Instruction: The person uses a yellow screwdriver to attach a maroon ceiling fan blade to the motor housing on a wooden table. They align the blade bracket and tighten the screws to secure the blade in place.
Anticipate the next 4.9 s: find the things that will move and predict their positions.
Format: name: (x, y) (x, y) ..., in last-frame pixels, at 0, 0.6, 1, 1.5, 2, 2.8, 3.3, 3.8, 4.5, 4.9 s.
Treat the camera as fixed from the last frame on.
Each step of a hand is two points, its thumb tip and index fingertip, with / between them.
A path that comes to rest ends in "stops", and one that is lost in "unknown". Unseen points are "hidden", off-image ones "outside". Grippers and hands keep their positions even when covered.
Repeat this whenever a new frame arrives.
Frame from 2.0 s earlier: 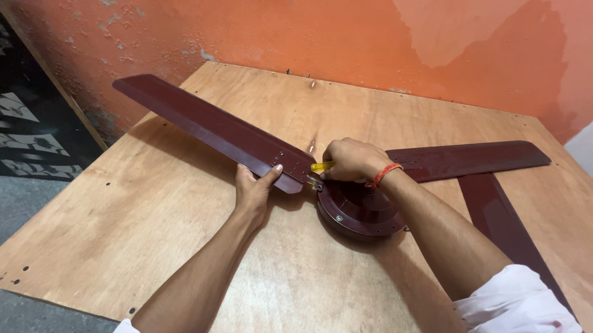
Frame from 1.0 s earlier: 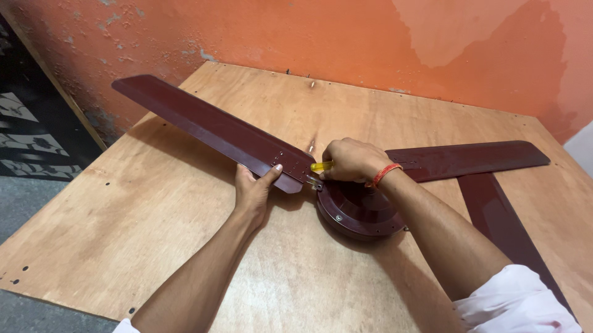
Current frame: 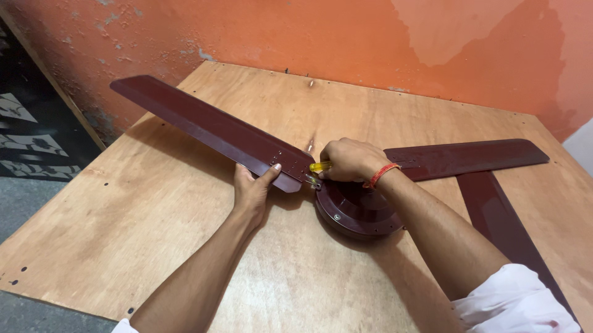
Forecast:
yellow screwdriver: (321, 166) (319, 165) (345, 121) (437, 191) (420, 226) (450, 184) (330, 151) (320, 173) stops
maroon fan blade: (212, 130) (211, 130) (213, 129) (213, 129) (214, 129) (203, 120) stops
right hand: (324, 180)/(326, 168) (316, 175)/(326, 168) (327, 123)/(335, 126) (421, 192)/(419, 194) (412, 231)/(413, 228) (436, 196)/(432, 193) (336, 161)/(328, 151) (327, 185)/(319, 173) (322, 189)/(327, 178) (319, 191)/(328, 178)

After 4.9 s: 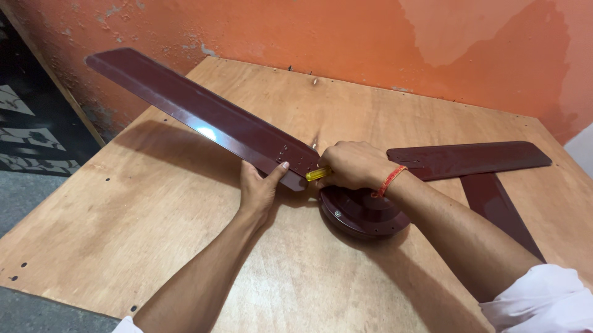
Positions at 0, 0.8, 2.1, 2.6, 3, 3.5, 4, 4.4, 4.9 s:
yellow screwdriver: (319, 174) (320, 175) (322, 170) (323, 170) (322, 171) (322, 172) (334, 122) (335, 141) (331, 146)
right hand: (321, 189)/(330, 176) (323, 190)/(328, 178) (323, 184)/(326, 173) (325, 185)/(327, 172) (323, 187)/(324, 173) (322, 185)/(327, 174) (328, 126)/(335, 144) (326, 133)/(328, 143) (323, 138)/(324, 140)

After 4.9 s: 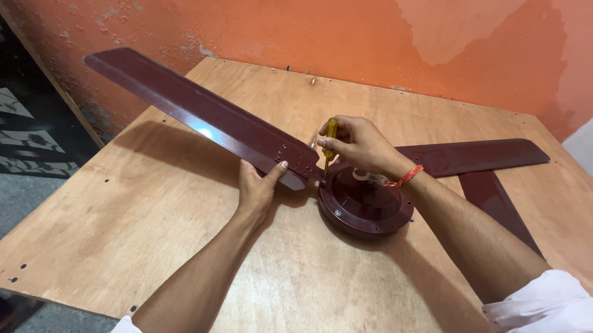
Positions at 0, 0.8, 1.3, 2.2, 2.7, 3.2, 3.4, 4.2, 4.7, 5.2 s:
right hand: (321, 139)/(322, 140) (321, 136)/(314, 121) (317, 141)/(320, 124) (327, 130)/(328, 128) (328, 131)/(327, 130) (327, 132)/(330, 131) (328, 131)/(334, 131) (329, 138)/(325, 128) stops

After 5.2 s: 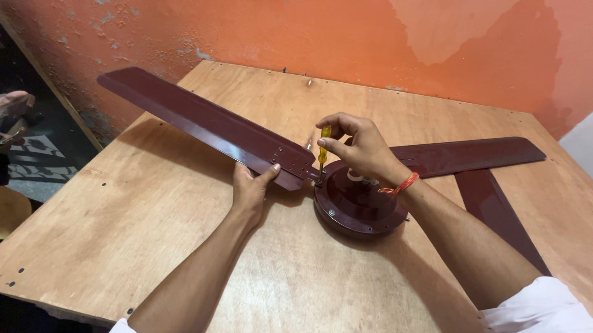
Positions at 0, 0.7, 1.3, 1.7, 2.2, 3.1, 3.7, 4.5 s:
yellow screwdriver: (323, 151) (323, 154) (322, 152) (322, 151) (327, 149) (324, 147) (324, 150) (335, 139)
right hand: (322, 141)/(319, 128) (316, 147)/(328, 141) (327, 140)/(323, 135) (321, 139)/(324, 130) (324, 135)/(330, 126) (328, 132)/(323, 127) (325, 133)/(329, 132) (337, 122)/(343, 115)

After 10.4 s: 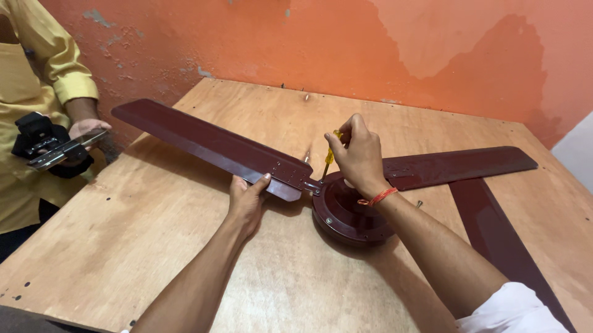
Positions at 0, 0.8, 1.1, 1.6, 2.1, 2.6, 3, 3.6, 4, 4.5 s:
left hand: (268, 174)/(258, 162) (268, 175)/(269, 172) (270, 176)/(263, 164) stops

